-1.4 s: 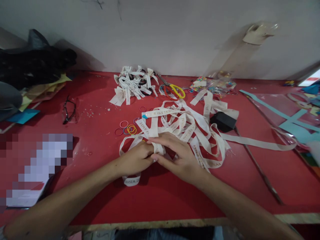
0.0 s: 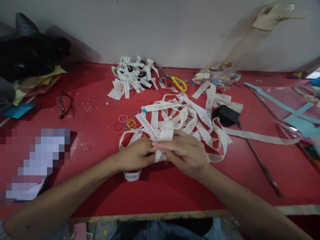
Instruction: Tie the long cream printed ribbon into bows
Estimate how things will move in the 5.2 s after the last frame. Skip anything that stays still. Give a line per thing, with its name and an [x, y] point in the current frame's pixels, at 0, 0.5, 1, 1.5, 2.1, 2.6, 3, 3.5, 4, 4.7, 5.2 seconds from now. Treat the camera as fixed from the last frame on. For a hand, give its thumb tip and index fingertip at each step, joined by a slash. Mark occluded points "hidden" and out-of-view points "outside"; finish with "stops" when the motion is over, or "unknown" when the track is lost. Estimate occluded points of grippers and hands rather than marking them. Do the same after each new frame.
left hand: [162, 154]/[158, 162] [161, 153]/[159, 161] [159, 153]/[155, 161] [157, 158]/[154, 160] stops

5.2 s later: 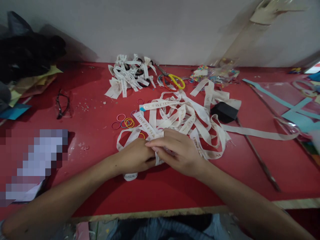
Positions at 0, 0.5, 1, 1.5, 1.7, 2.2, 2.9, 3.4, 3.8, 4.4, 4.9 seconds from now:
long cream printed ribbon: [158, 135] [158, 135] [158, 135] [158, 135] [158, 135] [158, 135] [159, 150] [161, 152] [155, 156] [150, 139] [148, 142]
left hand: [156, 158]/[153, 158] [156, 157]/[153, 158] [156, 156]/[151, 159] [156, 158]/[153, 159] [156, 158]/[153, 159] [156, 157]/[151, 160] [156, 152]/[156, 158] [159, 156]/[157, 160] [169, 166]/[168, 179] [162, 138]/[148, 158] [153, 141]/[166, 137]
right hand: [157, 148]/[146, 146] [157, 147]/[147, 147] [156, 148]/[146, 147] [157, 148]/[146, 147] [157, 148]/[146, 147] [156, 148]/[146, 146] [162, 141]/[154, 137] [160, 156]/[156, 142] [157, 139]/[152, 139] [154, 141]/[148, 129] [153, 146]/[143, 128]

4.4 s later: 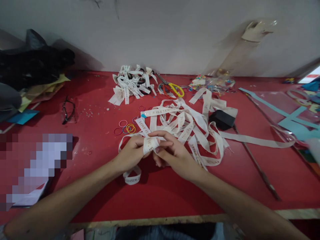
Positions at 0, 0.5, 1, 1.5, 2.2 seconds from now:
left hand: [162, 144]/[149, 164] [154, 147]/[166, 143] [152, 144]/[158, 152] [150, 143]/[152, 154] [158, 147]/[158, 153]
right hand: [155, 147]/[149, 136] [154, 152]/[144, 135] [154, 144]/[154, 147] [150, 157]/[152, 148] [155, 151]/[157, 150]

